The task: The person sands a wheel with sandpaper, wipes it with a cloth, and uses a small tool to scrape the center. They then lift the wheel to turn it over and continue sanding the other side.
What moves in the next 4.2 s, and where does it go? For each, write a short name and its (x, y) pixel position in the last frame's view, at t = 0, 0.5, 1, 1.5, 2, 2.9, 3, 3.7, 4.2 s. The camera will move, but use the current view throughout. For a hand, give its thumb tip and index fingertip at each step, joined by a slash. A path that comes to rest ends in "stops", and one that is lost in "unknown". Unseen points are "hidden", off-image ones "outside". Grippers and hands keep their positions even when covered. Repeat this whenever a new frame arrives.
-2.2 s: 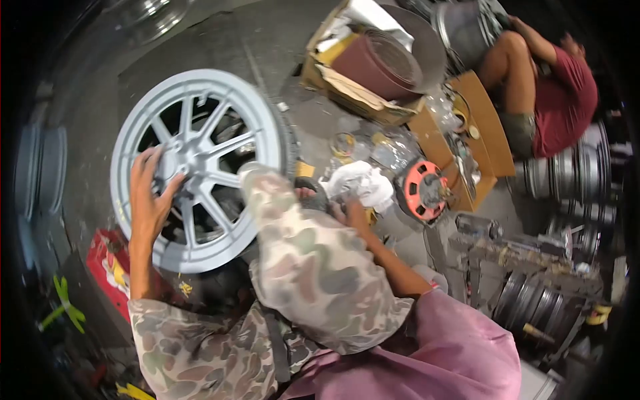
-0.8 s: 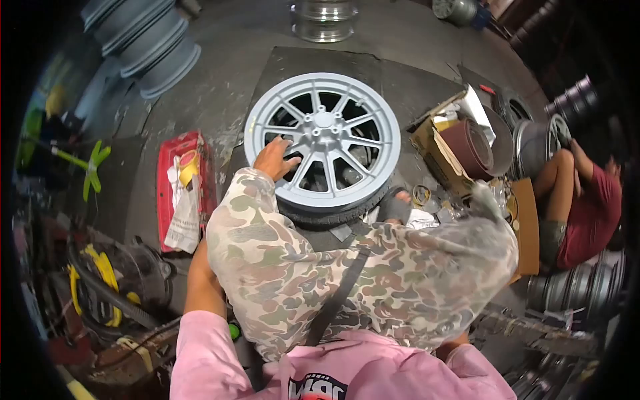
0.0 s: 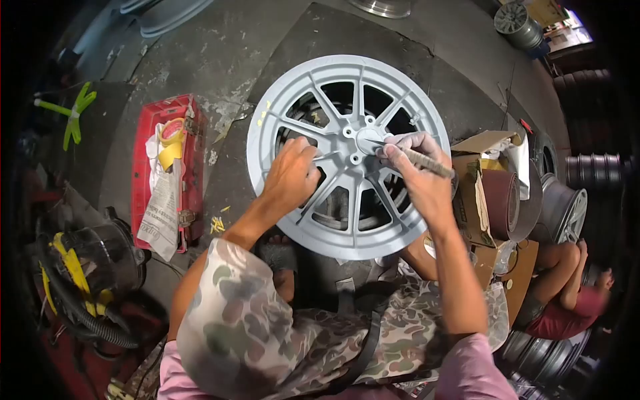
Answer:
small scraping knife with wrapped handle: (418, 159) (401, 163) (395, 161) (396, 163) (400, 163) (406, 160) (408, 158) (412, 155) (425, 130)
left hand: (311, 164)/(316, 155) (299, 152)/(305, 148) (300, 157)/(305, 153) (300, 157)/(304, 154) (301, 159)/(304, 153) stops
right hand: (391, 149)/(400, 155) (375, 144)/(379, 148) (372, 145)/(376, 148) (372, 147)/(376, 149) (374, 149)/(380, 153) (380, 154)/(383, 152) (381, 154)/(386, 152) (392, 159)/(387, 149) (397, 132)/(398, 129)

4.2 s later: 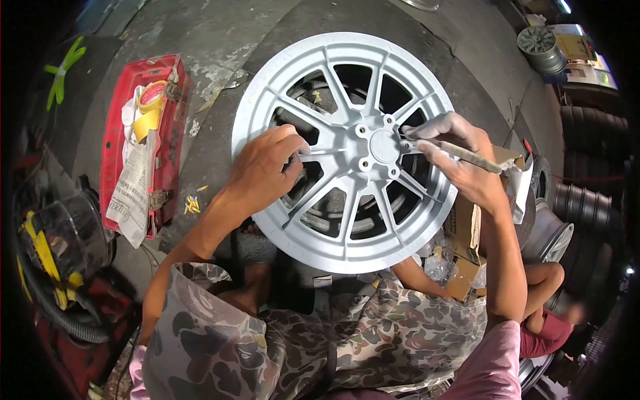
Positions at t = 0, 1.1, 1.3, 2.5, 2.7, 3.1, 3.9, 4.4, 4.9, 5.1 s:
small scraping knife with wrapped handle: (457, 153) (435, 125) (435, 119) (445, 145) (447, 155) (445, 168) (433, 188) (433, 193) (428, 202) (427, 205)
right hand: (424, 146)/(425, 142) (403, 138)/(398, 132) (404, 134)/(398, 130) (413, 140)/(415, 139) (415, 144)/(418, 142) (416, 150)/(419, 152) (414, 161)/(417, 165) (413, 167)/(415, 173) (409, 172)/(409, 180) (407, 174)/(407, 182)

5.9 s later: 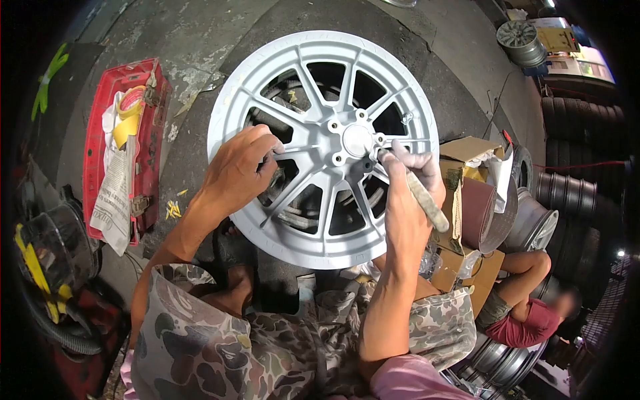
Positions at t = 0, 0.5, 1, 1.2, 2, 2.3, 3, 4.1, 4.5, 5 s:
small scraping knife with wrapped handle: (420, 195) (396, 166) (394, 166) (393, 168) (393, 168) (394, 171) (513, 209) hidden hidden hidden
left hand: (269, 153)/(273, 148) (268, 153)/(273, 147) (269, 155)/(273, 148) (270, 154)/(273, 148) (268, 154)/(273, 149) (269, 154)/(272, 149) (280, 156)/(276, 150) (309, 157)/(304, 142) (282, 162)/(276, 153) (329, 169)/(346, 131)
right hand: (390, 155)/(392, 164) (370, 138)/(374, 146) (366, 138)/(369, 145) (364, 139)/(367, 147) (364, 148)/(364, 152) (364, 151)/(365, 155) (500, 217)/(507, 204) (414, 209)/(404, 206) (415, 211)/(403, 207) (424, 221)/(413, 215)

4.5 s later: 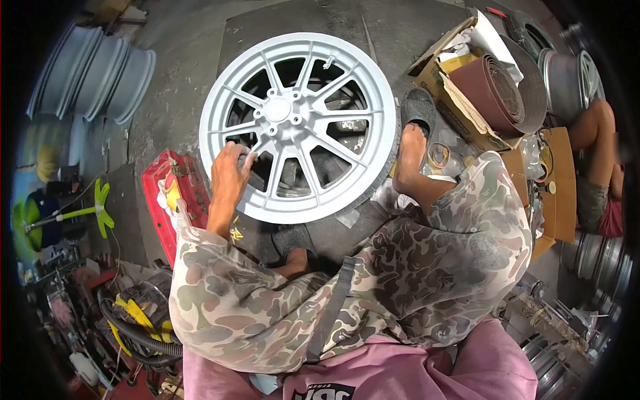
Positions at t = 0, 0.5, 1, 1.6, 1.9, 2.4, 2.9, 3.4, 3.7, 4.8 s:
small folded piece of sandpaper: hidden hidden (306, 91) (296, 108) (295, 105) (292, 105) (300, 128) (292, 131) (296, 122) (267, 134)
left hand: (252, 156)/(246, 153) (264, 140)/(254, 113) (254, 155)/(252, 142) (215, 126)/(210, 129) (216, 125)/(218, 134) (227, 130)/(222, 141) stops
right hand: (413, 128)/(407, 133) (413, 130)/(406, 132) (316, 104)/(300, 88) (298, 112)/(290, 96) (298, 112)/(290, 98) (298, 112)/(286, 99) (303, 133)/(293, 117) (297, 138)/(285, 122) (298, 131)/(289, 118) (278, 145)/(263, 126)

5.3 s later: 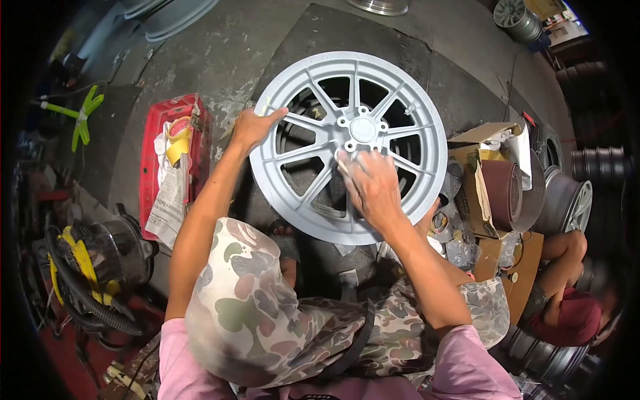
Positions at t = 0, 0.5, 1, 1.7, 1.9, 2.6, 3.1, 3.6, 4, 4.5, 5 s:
small folded piece of sandpaper: (342, 163) (340, 128) (340, 129) (370, 125) (360, 114) (376, 120) (393, 129) (388, 141) (376, 115) (351, 111) (365, 107)
right hand: (352, 174)/(345, 146) (340, 144)/(343, 121) (340, 145)/(343, 119) (365, 136)/(365, 126) (365, 127)/(362, 112) (374, 124)/(372, 113) (389, 129)/(390, 119) (387, 127)/(391, 128) (376, 114)/(378, 115) (354, 122)/(353, 118) (359, 117)/(363, 112)

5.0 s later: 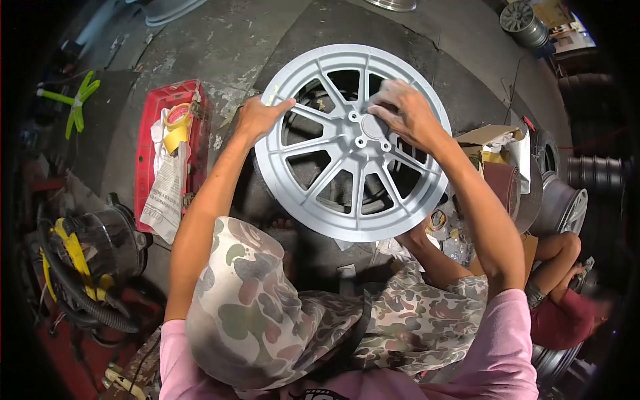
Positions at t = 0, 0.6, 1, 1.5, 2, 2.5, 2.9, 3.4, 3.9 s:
small folded piece of sandpaper: (378, 103) (389, 141) (358, 121) (356, 116) (390, 135) (413, 129) (446, 223) (368, 242) hidden
left hand: (293, 103)/(275, 107) (293, 103)/(276, 106) (293, 103)/(276, 105) (292, 103)/(275, 107) (293, 104)/(276, 105) (290, 103)/(269, 108) (263, 92)/(261, 97) (279, 159)/(272, 139) (314, 212)/(314, 206)
right hand: (372, 112)/(375, 108) (391, 143)/(395, 138) (355, 139)/(359, 126) (353, 122)/(365, 114) (393, 134)/(395, 130) (406, 136)/(417, 136) (434, 227)/(441, 225) (363, 251)/(366, 246) (345, 268)/(345, 263)

